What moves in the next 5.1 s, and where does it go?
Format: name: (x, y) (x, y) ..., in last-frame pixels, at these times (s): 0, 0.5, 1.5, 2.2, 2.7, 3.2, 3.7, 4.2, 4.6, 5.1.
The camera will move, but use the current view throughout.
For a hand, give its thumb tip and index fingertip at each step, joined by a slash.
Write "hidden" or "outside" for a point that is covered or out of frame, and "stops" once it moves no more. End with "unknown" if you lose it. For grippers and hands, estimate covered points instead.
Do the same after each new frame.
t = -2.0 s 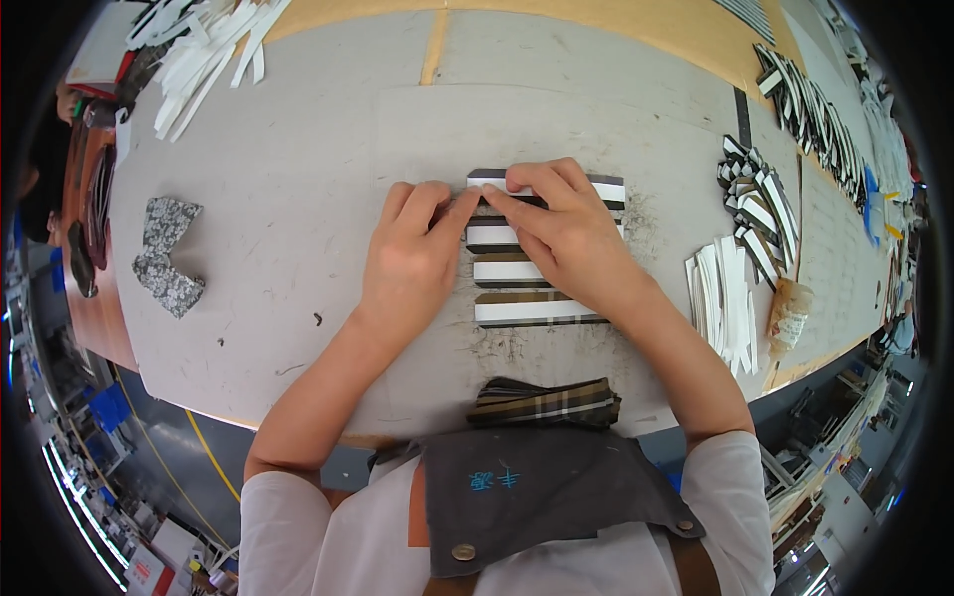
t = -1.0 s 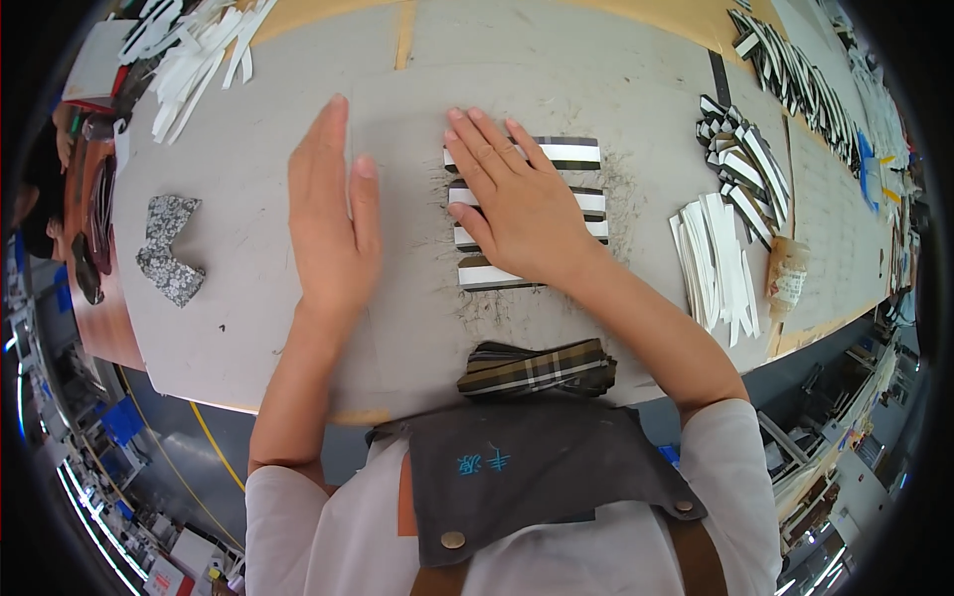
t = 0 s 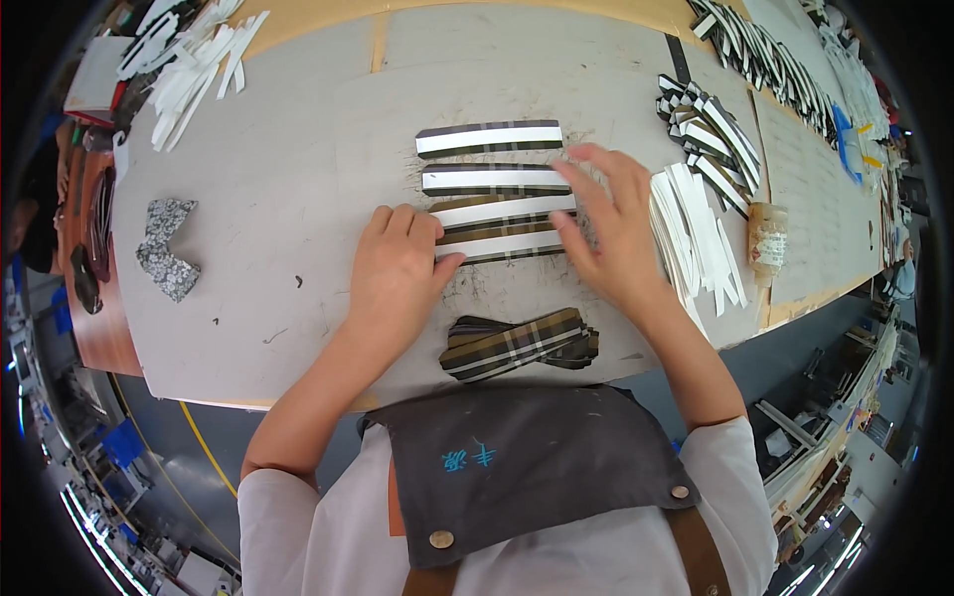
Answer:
plaid strip with white band: (495, 180) (495, 180) (495, 180) (495, 180) (495, 180) (484, 176) (473, 210) (486, 265) (505, 225) (610, 236)
left hand: (450, 257)/(437, 233) (443, 243)/(434, 240) (419, 245)/(432, 212) unknown
right hand: (559, 217)/(561, 168) (481, 282)/(471, 236) (479, 243)/(456, 205) (481, 241)/(450, 201) (501, 234)/(478, 182) (507, 205)/(496, 169) (489, 208)/(488, 186) (498, 287)/(511, 291) (492, 256)/(509, 157) (647, 170)/(535, 152)

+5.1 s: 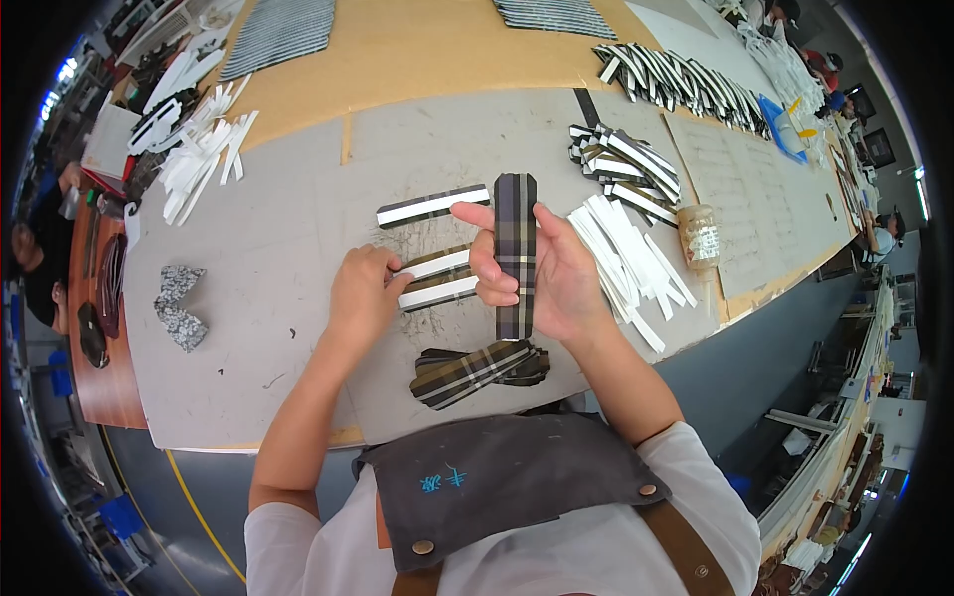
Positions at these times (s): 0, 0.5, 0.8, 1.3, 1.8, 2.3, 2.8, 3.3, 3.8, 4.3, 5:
plaid strip with white band: (434, 206) (434, 206) (434, 206) (431, 205) (459, 219) (459, 264) hidden hidden hidden hidden hidden
plaid strip with white band: (516, 255) (514, 222) (513, 230) (525, 209) (459, 219) (459, 263) hidden hidden hidden hidden hidden
plaid strip with white band: (446, 262) (523, 219) (523, 225) (528, 210) (460, 221) (456, 266) hidden hidden hidden hidden hidden
plaid strip with white band: (453, 289) (453, 289) (456, 289) (523, 208) (457, 217) (462, 261) hidden hidden hidden hidden hidden
brown plaid fabric strip: hidden hidden hidden (472, 368) (472, 368) (472, 368) (472, 368) (469, 373) (470, 369) (448, 216) (436, 203)
left hand: (402, 277)/(393, 270) (424, 250)/(414, 259) (417, 305)/(405, 294) (392, 209)/(379, 204) (426, 202)/(438, 211) (450, 255)/(453, 247) (417, 354)/(414, 329) (440, 386)/(431, 380) (437, 376)/(431, 370) (408, 222)/(407, 215) (441, 383)/(430, 364)
right hand: (540, 200)/(454, 207) (485, 234)/(462, 212) (532, 207)/(461, 204) (486, 227)/(487, 227) (461, 239)/(447, 196) (492, 276)/(480, 239) (598, 197)/(602, 159) (501, 369)/(485, 345) (508, 366)/(490, 340) (494, 203)/(491, 200) (502, 324)/(480, 304)

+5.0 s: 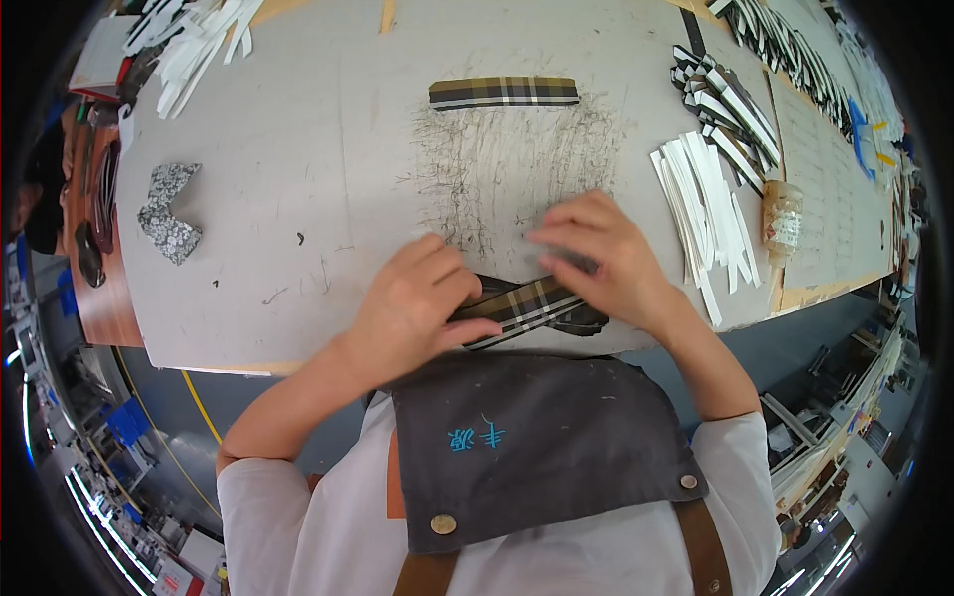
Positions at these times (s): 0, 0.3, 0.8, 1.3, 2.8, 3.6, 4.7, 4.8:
brown plaid fabric strip: (516, 308) (511, 307) (513, 144) (515, 165) (507, 123) stops
brown plaid fabric strip: hidden hidden (522, 311) (522, 311) (502, 161) (512, 159) stops
left hand: (479, 314)/(470, 293) (483, 320)/(474, 310) (469, 137)/(459, 126) (466, 155)/(446, 155) (452, 169)/(454, 137) (478, 152)/(484, 110) (410, 229)/(406, 196) (449, 281)/(446, 252)
right hand: (560, 255)/(541, 227) (546, 306)/(534, 277) (559, 135)/(561, 124) (563, 152)/(571, 149) (545, 189)/(534, 144) (527, 185)/(524, 130) (582, 221)/(582, 174) (556, 276)/(554, 239)

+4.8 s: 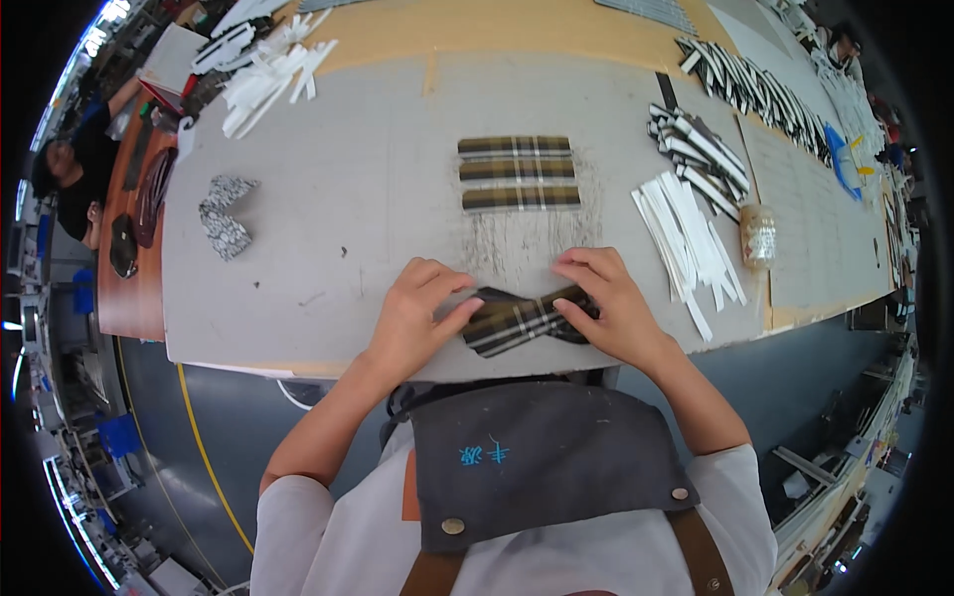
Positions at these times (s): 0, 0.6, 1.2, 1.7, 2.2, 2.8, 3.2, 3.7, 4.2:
brown plaid fabric strip: (525, 320) (526, 334) (526, 238) stops
brown plaid fabric strip: hidden hidden (535, 335) (535, 335) (535, 335) (528, 323) (528, 273) (532, 323) (532, 326)
left hand: (468, 309)/(467, 281) (482, 342)/(472, 336) (481, 240)/(480, 235) (491, 267)/(497, 238) (478, 295)/(472, 279) (489, 339)/(487, 330) (483, 266)/(483, 259) (485, 325)/(481, 311) (493, 204)/(486, 160)
right hand: (560, 307)/(557, 273) (556, 337)/(551, 306) (575, 239)/(574, 229) (577, 263)/(565, 236) (566, 305)/(555, 276) (566, 333)/(564, 312) (568, 272)/(571, 252) (585, 319)/(581, 301) (527, 199)/(534, 154)

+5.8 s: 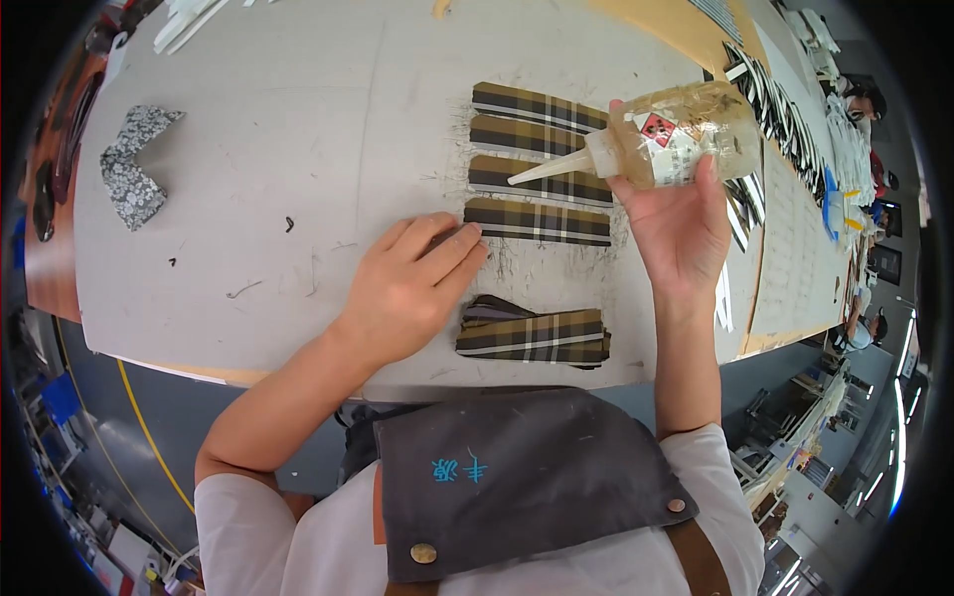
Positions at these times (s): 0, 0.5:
glue squeeze bottle: (674, 137) (626, 159)
right hand: (708, 154)/(672, 102) (564, 190)/(602, 110)

